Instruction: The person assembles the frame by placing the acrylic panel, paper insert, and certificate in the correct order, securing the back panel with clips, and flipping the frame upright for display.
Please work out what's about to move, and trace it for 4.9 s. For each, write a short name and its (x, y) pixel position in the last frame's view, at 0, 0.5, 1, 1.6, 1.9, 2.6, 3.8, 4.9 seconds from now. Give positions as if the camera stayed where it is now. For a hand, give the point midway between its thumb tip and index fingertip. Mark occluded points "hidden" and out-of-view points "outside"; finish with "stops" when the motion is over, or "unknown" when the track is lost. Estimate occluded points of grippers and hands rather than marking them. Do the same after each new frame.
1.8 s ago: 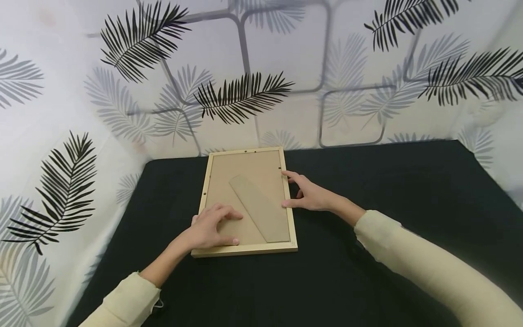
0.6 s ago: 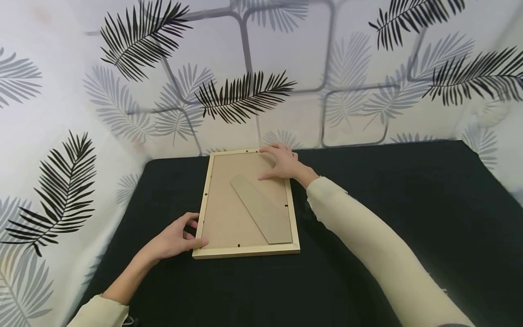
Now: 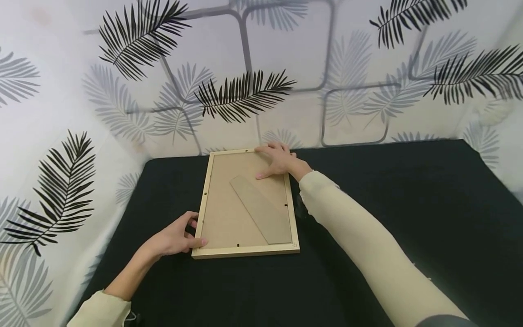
left hand: (210, 224) (210, 224) (210, 224) (211, 224) (210, 225) (210, 208) (216, 201) (218, 188)
right hand: (258, 163) (258, 163) (258, 164) (258, 164) (261, 165) (284, 185) stops

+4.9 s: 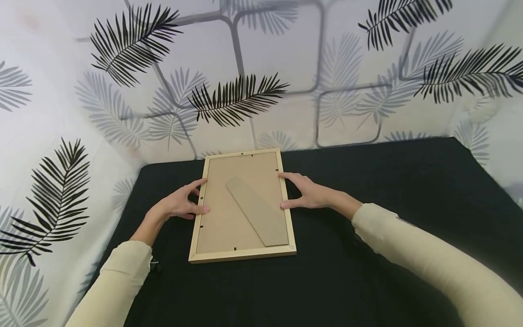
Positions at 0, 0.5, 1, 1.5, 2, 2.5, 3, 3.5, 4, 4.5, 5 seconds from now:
wooden picture frame with certificate: (243, 203) (243, 203) (243, 203) (243, 203) (241, 203) (239, 205) (240, 206) (232, 197) (218, 166) (221, 170) (221, 171)
left hand: (214, 191) (214, 191) (216, 184) (214, 187) (209, 197) (204, 193) (206, 192) (196, 176) (185, 153) (210, 160) (221, 147)
right hand: (280, 187) (280, 187) (280, 187) (279, 187) (260, 202) (256, 210) (258, 205) (265, 188) (274, 165) (290, 167) (285, 166)

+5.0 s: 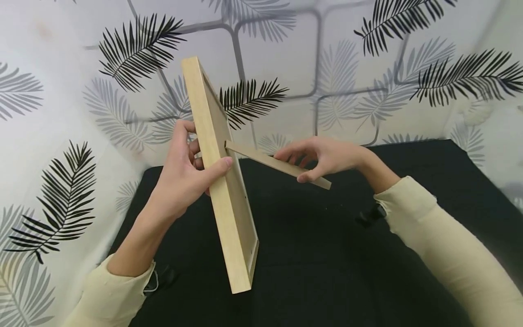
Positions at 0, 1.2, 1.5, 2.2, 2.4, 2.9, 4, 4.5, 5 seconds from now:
wooden picture frame with certificate: (224, 173) (232, 150) (232, 143) (252, 149) (264, 142) (282, 152) (287, 171) (286, 177) (285, 175)
left hand: (224, 149) (229, 124) (229, 121) (228, 118) (228, 123) unknown
right hand: (285, 167) (284, 177) (266, 197) (302, 165) (325, 137) (349, 120) (349, 122) (345, 130) (342, 141)

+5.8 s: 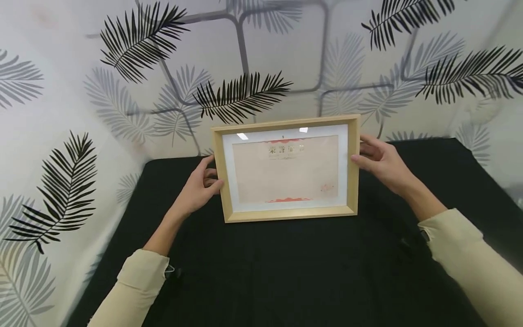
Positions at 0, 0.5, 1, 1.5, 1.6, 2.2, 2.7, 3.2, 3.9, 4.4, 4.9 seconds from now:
wooden picture frame with certificate: (287, 170) (287, 169) (287, 168) (287, 167) (286, 167) (286, 169) (275, 177) (262, 175) (234, 199) (229, 206) (230, 207)
left hand: (225, 167) (227, 170) (226, 170) (229, 172) (229, 173) (228, 173) (216, 157) (207, 141) stops
right hand: (345, 146) (345, 146) (348, 146) (346, 148) (346, 149) (346, 157) (346, 185) (340, 195) (281, 197) (273, 234) (282, 240)

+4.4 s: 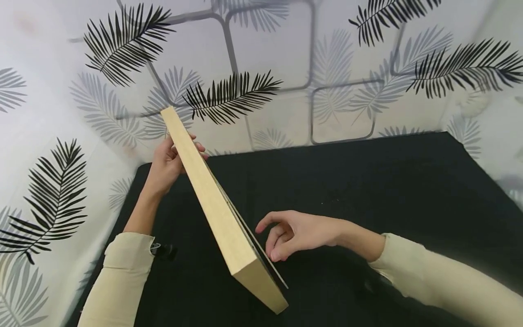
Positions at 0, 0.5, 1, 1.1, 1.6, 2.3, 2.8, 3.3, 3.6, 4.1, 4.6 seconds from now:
wooden picture frame with certificate: (221, 208) (222, 209) (242, 201) (243, 196) (246, 186) (252, 179) (255, 170) (259, 162) (263, 165) (268, 170) hidden
left hand: (201, 143) (199, 143) (196, 148) (195, 147) (191, 148) (191, 150) (193, 151) (193, 156) (197, 164) (203, 170) unknown
right hand: (265, 235) (274, 240) (307, 176) (308, 173) (309, 168) (338, 157) (341, 161) (328, 161) (329, 160) (330, 165) unknown

